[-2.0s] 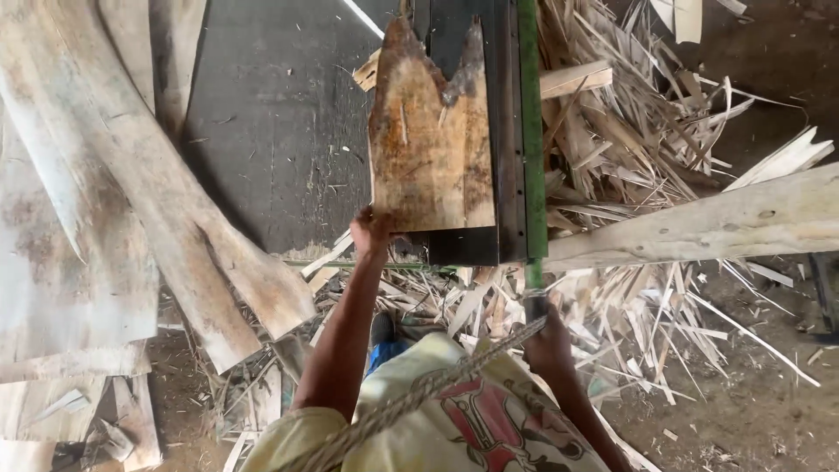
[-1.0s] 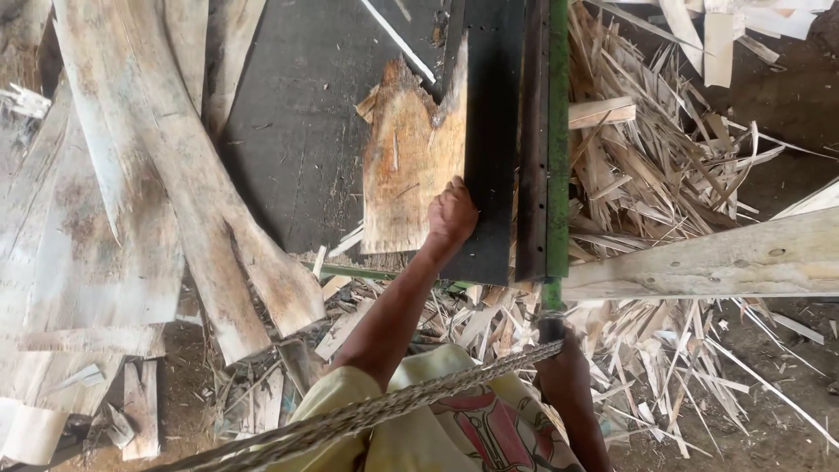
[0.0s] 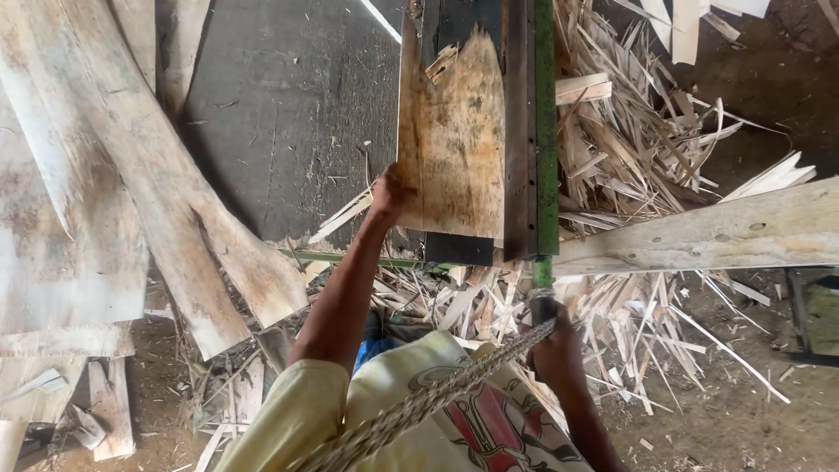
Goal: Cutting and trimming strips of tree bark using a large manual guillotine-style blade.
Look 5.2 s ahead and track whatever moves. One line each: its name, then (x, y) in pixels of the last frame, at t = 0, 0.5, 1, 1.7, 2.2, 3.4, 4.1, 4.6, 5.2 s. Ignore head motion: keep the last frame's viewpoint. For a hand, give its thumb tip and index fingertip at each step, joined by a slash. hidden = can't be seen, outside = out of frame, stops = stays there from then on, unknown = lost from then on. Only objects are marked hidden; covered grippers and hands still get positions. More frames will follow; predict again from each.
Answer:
short mottled brown bark sheet: (451, 151) (458, 138) (456, 139) (399, 174) (406, 179) (433, 169) (424, 153) (420, 189) (401, 230)
green guillotine blade with handle: (537, 138) (559, 126) (532, 134) (534, 133) (531, 143) (535, 141) (515, 139) (537, 144) (521, 71)
left hand: (409, 180)/(405, 161) (424, 178)/(406, 151) (409, 171)/(416, 178) (333, 194)/(340, 177) (340, 152)/(334, 146) (371, 131)/(368, 133) (361, 131)/(356, 127) (371, 208)/(372, 201) (374, 293)/(372, 280)
right hand: (522, 326)/(538, 308) (556, 311)/(565, 286) (513, 316)/(527, 302) (527, 320)/(543, 303) (526, 329)/(543, 306) (526, 316)/(539, 305) (506, 321)/(522, 302) (521, 321)/(530, 316) (441, 312)/(438, 302)

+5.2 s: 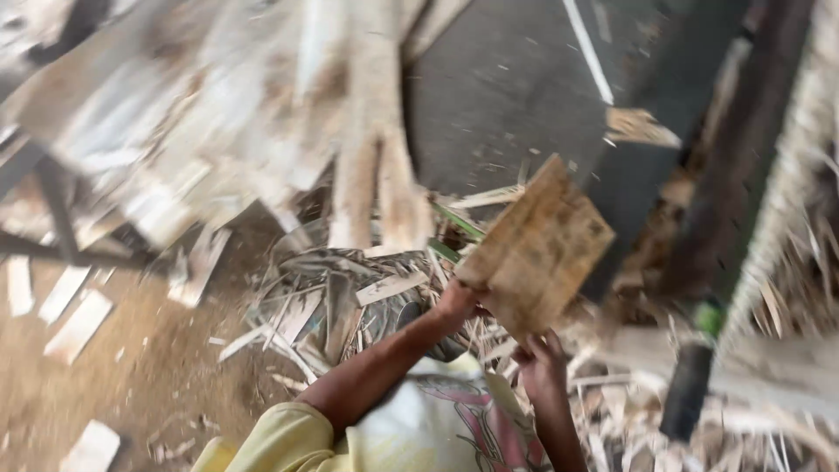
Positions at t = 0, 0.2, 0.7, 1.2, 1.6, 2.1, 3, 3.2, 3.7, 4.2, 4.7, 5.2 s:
short mottled brown bark sheet: (537, 249) (499, 234) (260, 173) hidden hidden hidden hidden hidden hidden hidden hidden hidden
long forked bark strip: (361, 59) (361, 59) (361, 59) (361, 59) (387, 78) (391, 81) (392, 78) (399, 90) (406, 107) (403, 81) (440, 75) (517, 110)
left hand: (485, 287)/(485, 277) (456, 288)/(460, 275) (277, 241)/(288, 236) (153, 134)/(161, 133) (341, 218)/(345, 207) (349, 228)/(348, 217) (349, 218)/(352, 207) (350, 216)/(353, 204) (352, 223)/(355, 207) (348, 224)/(352, 207) (349, 237)/(354, 221) (360, 240)/(362, 227)
right hand: (531, 337)/(530, 328) (511, 325)/(512, 317) (381, 249)/(383, 230) (320, 227)/(323, 216) (392, 232)/(409, 212) (414, 244)/(446, 228) (335, 196)/(369, 165) (352, 189)/(382, 166) (371, 187)/(393, 159) (366, 221)/(377, 180) (417, 179)/(426, 174) (439, 252)/(452, 242)

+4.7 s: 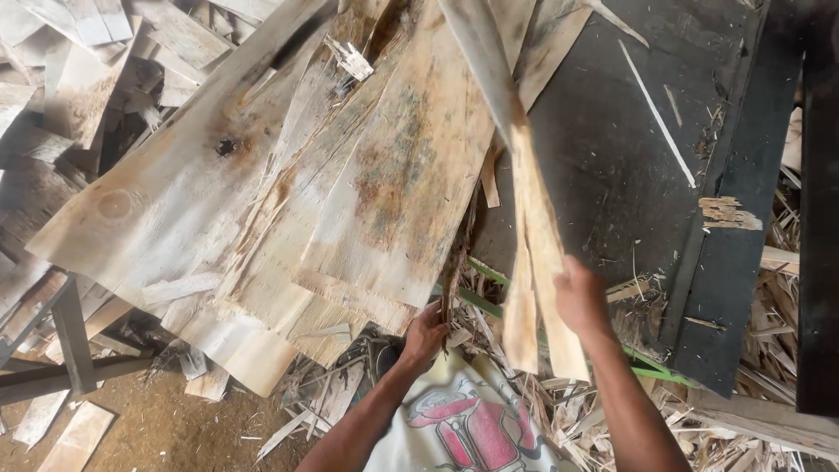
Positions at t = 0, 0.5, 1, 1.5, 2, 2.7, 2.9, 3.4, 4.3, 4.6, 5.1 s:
long forked bark strip: (518, 138) (614, 176) (618, 221) (657, 254) (696, 245) (680, 238) (700, 244) (691, 232) (697, 255) (704, 261) (709, 260)
green guillotine blade with handle: hidden (826, 241) (826, 241) (826, 241) (818, 275) (836, 292) outside outside outside outside outside
left hand: (446, 326)/(443, 304) (487, 343)/(474, 320) (516, 359)/(513, 353) (539, 360)/(542, 339) (598, 376)/(603, 332) (608, 350)/(616, 327) (613, 352)/(620, 330) (598, 331)/(606, 315) (613, 289)/(628, 282) (613, 316)/(632, 311) (636, 321)/(653, 314)
right hand: (559, 278)/(561, 268) (565, 340)/(567, 323) (593, 366)/(608, 341) (610, 396)/(616, 375) outside/(759, 456) outside/(799, 454) outside/(797, 452) outside/(792, 447) outside/(819, 450) outside/(817, 450) outside/(810, 453)

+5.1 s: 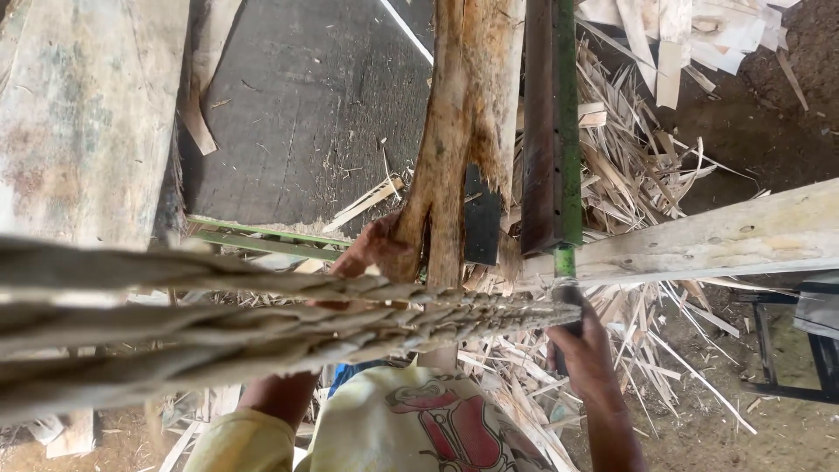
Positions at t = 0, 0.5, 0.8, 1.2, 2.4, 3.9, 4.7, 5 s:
long forked bark strip: (459, 138) (448, 139) (445, 140) (447, 125) (438, 124) (454, 120) (449, 148) (458, 136)
green guillotine blade with handle: (554, 131) (532, 137) (537, 132) (520, 128) (561, 110) (561, 110) (563, 117) (552, 130)
left hand: (389, 225)/(414, 211) (413, 245)/(416, 211) (409, 246)/(412, 216) (402, 248)/(403, 219) (370, 249)/(382, 252) (421, 300)/(428, 284) (434, 326)/(419, 288) (445, 293)/(441, 274)
right hand: (546, 326)/(562, 290) (528, 318)/(541, 296) (540, 309)/(549, 294) (501, 318)/(511, 306) (423, 295)/(418, 280) (498, 316)/(504, 315) (557, 333)/(569, 289) (543, 336)/(555, 296)

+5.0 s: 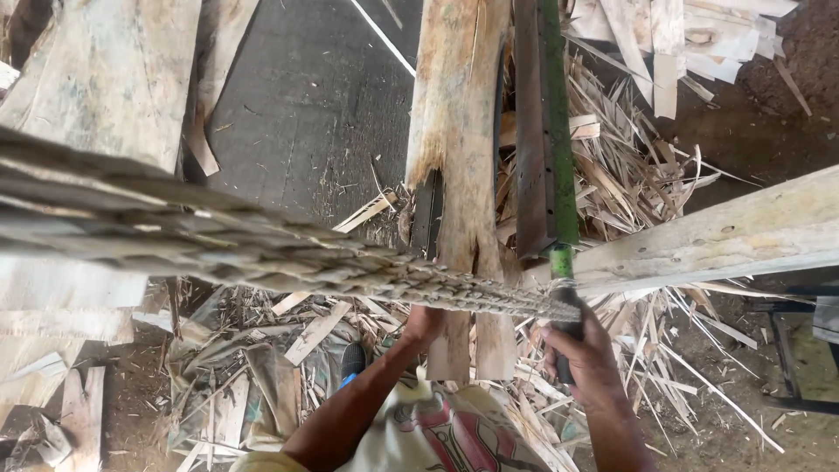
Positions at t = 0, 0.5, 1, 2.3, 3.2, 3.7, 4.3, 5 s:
long forked bark strip: (459, 144) (470, 142) (462, 148) (472, 136) (475, 122) (477, 137) (467, 163) (462, 119)
green guillotine blade with handle: (545, 131) (548, 139) (529, 132) (507, 142) (523, 153) (591, 163) (587, 126) (587, 126)
left hand: (450, 296)/(446, 278) (463, 280)/(442, 238) (457, 292)/(436, 250) (458, 237)/(442, 199) (460, 234)/(448, 196) (460, 248)/(444, 209) (462, 274)/(451, 235) (484, 279)/(463, 239)
right hand: (544, 331)/(556, 293) (555, 328)/(562, 293) (547, 331)/(556, 295) (524, 320)/(538, 295) (507, 318)/(524, 306) (542, 320)/(555, 306) (481, 311)/(473, 310) (474, 291)/(464, 299)

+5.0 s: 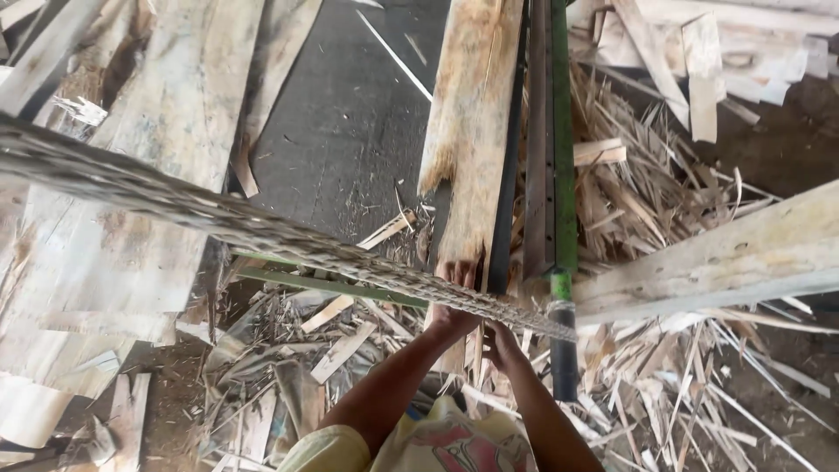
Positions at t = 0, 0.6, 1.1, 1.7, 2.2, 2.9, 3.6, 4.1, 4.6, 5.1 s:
long forked bark strip: (472, 151) (472, 154) (465, 157) (469, 163) (466, 169) (419, 154) (376, 197) (384, 176) (363, 100) (323, 49)
left hand: (490, 304)/(470, 264) (473, 288)/(467, 274) (466, 299)/(458, 280) (472, 226)/(451, 207) (483, 207)/(455, 195) (414, 160)/(418, 153) (374, 234)/(371, 227) (380, 216)/(385, 214) (343, 142)/(336, 125) (329, 111)/(326, 101)
right hand: (487, 317)/(478, 325) (486, 321)/(486, 339) (495, 375)/(490, 378) (458, 354)/(472, 324) (470, 371)/(474, 351) (478, 369)/(478, 341) (456, 388)/(469, 355) (442, 394)/(466, 359) (411, 295)/(431, 271) (432, 167)/(454, 147)

